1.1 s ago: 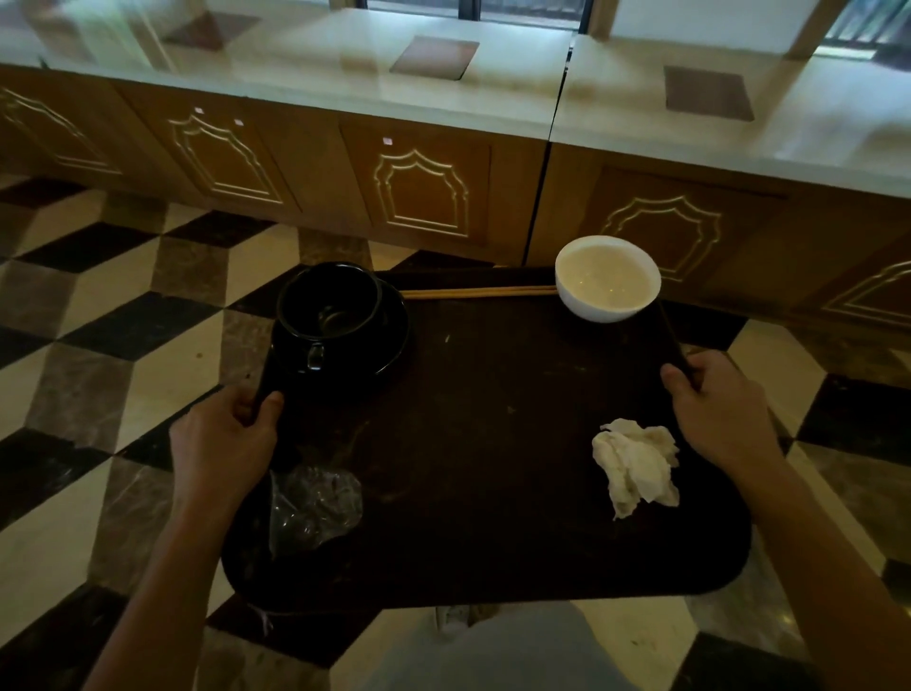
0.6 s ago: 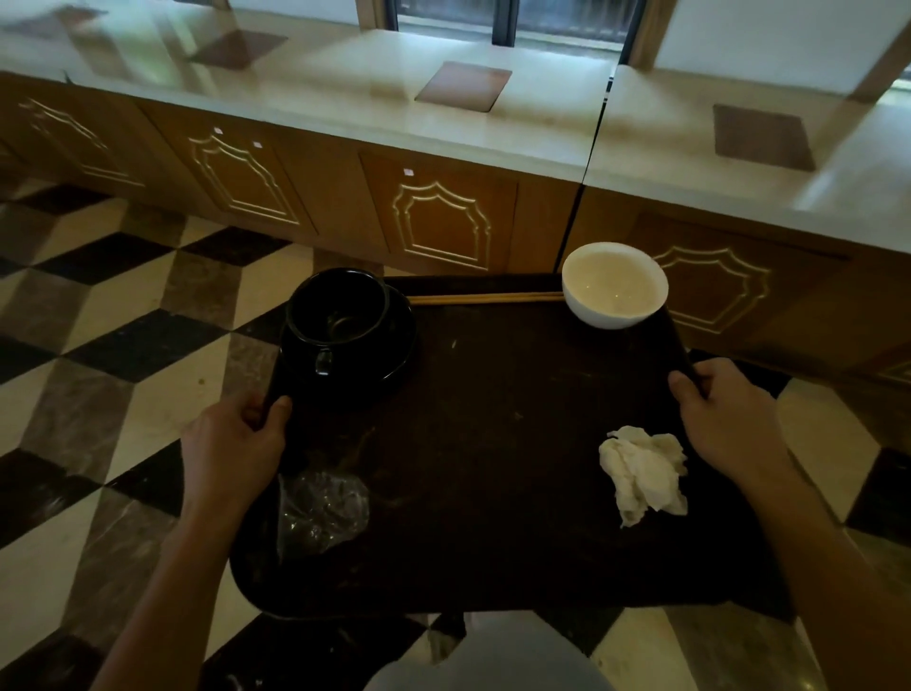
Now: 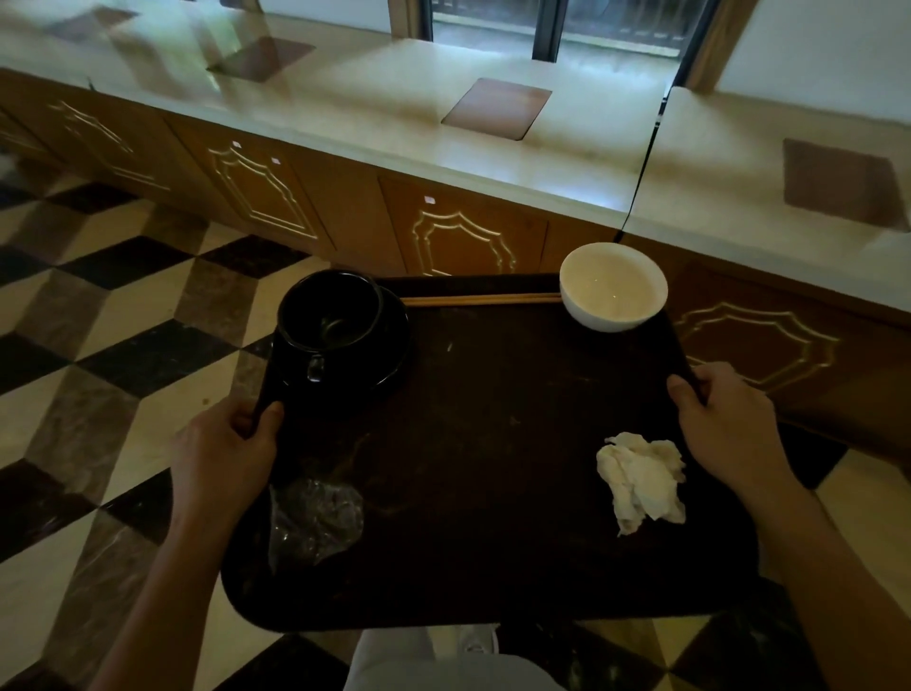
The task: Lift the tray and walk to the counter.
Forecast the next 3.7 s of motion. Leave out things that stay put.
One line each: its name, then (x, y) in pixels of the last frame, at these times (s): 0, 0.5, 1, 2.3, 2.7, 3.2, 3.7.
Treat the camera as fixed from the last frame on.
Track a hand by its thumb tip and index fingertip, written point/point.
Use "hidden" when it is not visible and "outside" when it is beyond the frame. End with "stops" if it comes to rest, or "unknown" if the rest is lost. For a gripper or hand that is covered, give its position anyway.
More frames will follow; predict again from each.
dark serving tray: (487, 450) (437, 308) (409, 228) (463, 109) (458, 90) (467, 108) (481, 129)
black cup: (330, 319) (321, 189) (317, 123) (403, 40) (415, 32) (434, 66) (450, 92)
black saucer: (352, 356) (336, 222) (328, 152) (409, 60) (419, 48) (436, 77) (451, 102)
white bowl: (612, 286) (545, 178) (507, 114) (534, 29) (531, 27) (534, 64) (546, 95)
pair of wooden chopsticks: (481, 299) (442, 187) (421, 125) (473, 41) (478, 35) (489, 67) (501, 95)
crumpled white napkin: (642, 480) (549, 326) (501, 240) (529, 109) (511, 95) (505, 114) (519, 136)
clear plastic wrapper: (315, 520) (294, 336) (286, 242) (382, 114) (387, 92) (407, 108) (424, 126)
left hand: (282, 405)/(277, 411) (275, 256)/(270, 264) (274, 180)/(269, 190) (373, 74)/(371, 82) (383, 63)/(379, 69) (405, 89)/(402, 91) (422, 109)/(418, 114)
right hand: (673, 375)/(682, 381) (594, 261)/(605, 271) (550, 193)/(558, 203) (562, 89)/(568, 100) (549, 82)/(555, 90) (543, 108)/(546, 113) (553, 132)/(556, 141)

